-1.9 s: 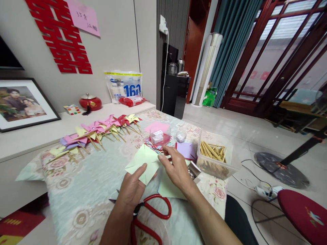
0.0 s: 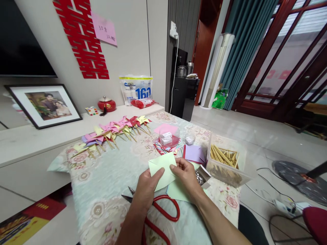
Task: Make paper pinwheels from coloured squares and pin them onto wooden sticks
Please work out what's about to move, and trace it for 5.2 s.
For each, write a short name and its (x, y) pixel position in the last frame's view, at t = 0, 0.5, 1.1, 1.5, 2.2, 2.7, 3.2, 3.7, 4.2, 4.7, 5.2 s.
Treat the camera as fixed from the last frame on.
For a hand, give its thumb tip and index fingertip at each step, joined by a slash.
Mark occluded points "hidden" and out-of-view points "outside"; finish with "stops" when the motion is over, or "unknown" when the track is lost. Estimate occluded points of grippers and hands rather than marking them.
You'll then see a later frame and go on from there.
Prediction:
light green slit paper square: (163, 169) (164, 170) (167, 167) (170, 162) (183, 179) (187, 187) (186, 186) (186, 185) (174, 167) (158, 163) (157, 161)
small clear plastic bag: (190, 137) (190, 137) (190, 137) (190, 137) (190, 137) (190, 137) (186, 139) (187, 139) (188, 137) (180, 146) (170, 158)
small white box: (190, 139) (190, 139) (190, 139) (190, 139) (190, 139) (189, 139) (188, 140) (187, 140) (187, 138) (181, 145) (172, 155)
left hand: (165, 168)/(165, 164) (165, 169)/(165, 166) (159, 162)/(164, 162) (166, 166)/(165, 162) (180, 181)/(185, 172) (185, 188)/(191, 179) (184, 186)/(187, 179) (185, 186)/(188, 178) (168, 168)/(172, 162) (153, 164)/(154, 155) (153, 162)/(152, 154)
right hand: (169, 166)/(169, 163) (169, 166)/(169, 164) (171, 164)/(172, 162) (175, 160)/(176, 157) (192, 124)/(190, 124) (187, 135)/(188, 132) (186, 141)/(187, 138) (188, 142)/(189, 140) (192, 138)/(191, 141) (170, 164)/(164, 169) (169, 161)/(161, 157)

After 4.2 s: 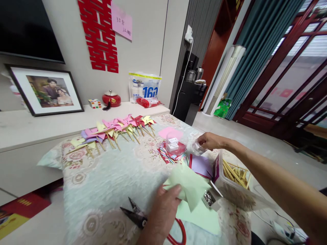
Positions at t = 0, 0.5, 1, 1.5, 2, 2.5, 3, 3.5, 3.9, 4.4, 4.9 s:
light green slit paper square: (188, 184) (168, 175) (166, 173) (164, 172) (170, 173) (167, 172) (166, 172) (164, 171) (163, 171) (158, 169) (161, 172)
small clear plastic bag: (198, 148) (191, 157) (182, 171) (180, 173) hidden hidden hidden (179, 174) (176, 180) (174, 173) (174, 171)
small white box: (197, 148) (191, 156) (182, 167) (179, 172) hidden hidden hidden (180, 171) (179, 167) (191, 188) (189, 187)
left hand: (182, 185)/(184, 177) (163, 176)/(162, 164) (162, 174)/(161, 163) (161, 174)/(160, 163) (167, 176)/(165, 164) (164, 175)/(164, 165) (163, 175)/(162, 163) (162, 174)/(160, 163) (162, 175)/(159, 163) (156, 173)/(154, 162) (160, 173)/(160, 160)
right hand: (203, 149)/(201, 152) (183, 180)/(176, 184) (182, 176)/(173, 169) (177, 179)/(178, 171) (179, 185)/(179, 181) (179, 181)/(176, 183) (177, 184)/(181, 180) (174, 183)/(176, 173) (176, 174)/(176, 166) (192, 186)/(188, 183) (178, 190)/(180, 192)

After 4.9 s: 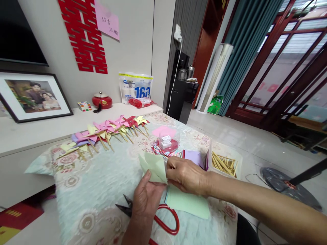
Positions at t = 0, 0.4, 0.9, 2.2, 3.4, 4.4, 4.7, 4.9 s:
light green slit paper square: (154, 167) (155, 167) (157, 167) (165, 172) (164, 173) (165, 172) (165, 172) (162, 171)
small clear plastic bag: (167, 165) (188, 140) hidden hidden hidden hidden hidden hidden
left hand: (152, 168)/(153, 157) (152, 171)/(151, 161) (154, 170)/(151, 160) (163, 171)/(162, 162) (166, 174)/(164, 168) (164, 174)/(163, 166) (164, 175)/(161, 167) (162, 173)/(157, 165)
right hand: (169, 182)/(171, 184) (196, 142)/(197, 144) (197, 148)/(197, 145) (174, 168)/(178, 152) (171, 170)/(171, 164) (170, 173)/(170, 164) (170, 171)/(170, 165) (172, 168)/(176, 151)

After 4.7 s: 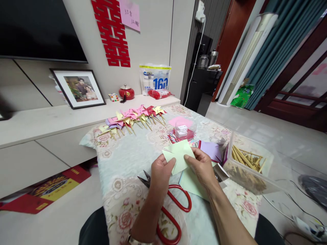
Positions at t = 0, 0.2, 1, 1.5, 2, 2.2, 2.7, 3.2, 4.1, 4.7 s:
light green slit paper square: (179, 156) (177, 155) (174, 159) (176, 156) (176, 162) (175, 163) (176, 162) (176, 163) (185, 155) (181, 156)
left hand: (178, 158)/(176, 151) (176, 155)/(172, 149) (177, 157)/(176, 153) (175, 156)/(164, 148) (172, 154)/(173, 150) (174, 154)/(174, 156) (176, 155)/(175, 157) (178, 156)/(174, 163) (183, 161)/(176, 152) (180, 159)/(174, 153)
right hand: (184, 156)/(184, 150) (186, 153)/(191, 139) (179, 158)/(177, 156) (182, 156)/(181, 156) (181, 159)/(180, 158) (180, 161)/(179, 161) (179, 160)/(179, 159) (179, 160)/(182, 166) (189, 153)/(189, 156) (184, 155)/(185, 159)

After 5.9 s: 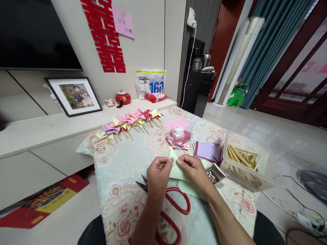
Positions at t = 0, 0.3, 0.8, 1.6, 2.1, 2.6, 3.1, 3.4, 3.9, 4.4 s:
light green slit paper square: (175, 166) (175, 166) (172, 168) (176, 163) (177, 161) (180, 164) (183, 167) (181, 164) (178, 164) (178, 160)
left hand: (174, 159)/(171, 161) (174, 158)/(166, 153) (173, 159)/(170, 164) (180, 165)/(175, 163) (177, 162)/(173, 162) (176, 163)/(174, 162) (178, 168)/(179, 165) (174, 167)/(176, 162) (171, 166)/(176, 162) (174, 163)/(171, 154)
right hand: (176, 161)/(177, 168) (176, 161)/(179, 168) (175, 163)/(176, 170) (180, 160)/(183, 166) (180, 160)/(180, 161) (182, 161)/(180, 159) (183, 161)/(182, 159) (183, 156)/(184, 154) (179, 159)/(184, 165) (182, 157)/(185, 162)

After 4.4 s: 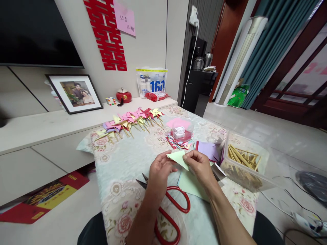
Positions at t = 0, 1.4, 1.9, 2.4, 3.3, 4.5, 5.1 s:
left hand: (175, 162)/(172, 153) (177, 164)/(175, 155) (177, 164)/(175, 154) (175, 163)/(174, 155) (175, 158)/(171, 162) (173, 160)/(176, 159) (176, 161)/(179, 161)
right hand: (183, 156)/(186, 161) (182, 159)/(186, 165) (182, 161)/(186, 165) (183, 162)/(186, 166) (181, 158)/(184, 164) (179, 159)/(174, 155) (180, 159)/(175, 155)

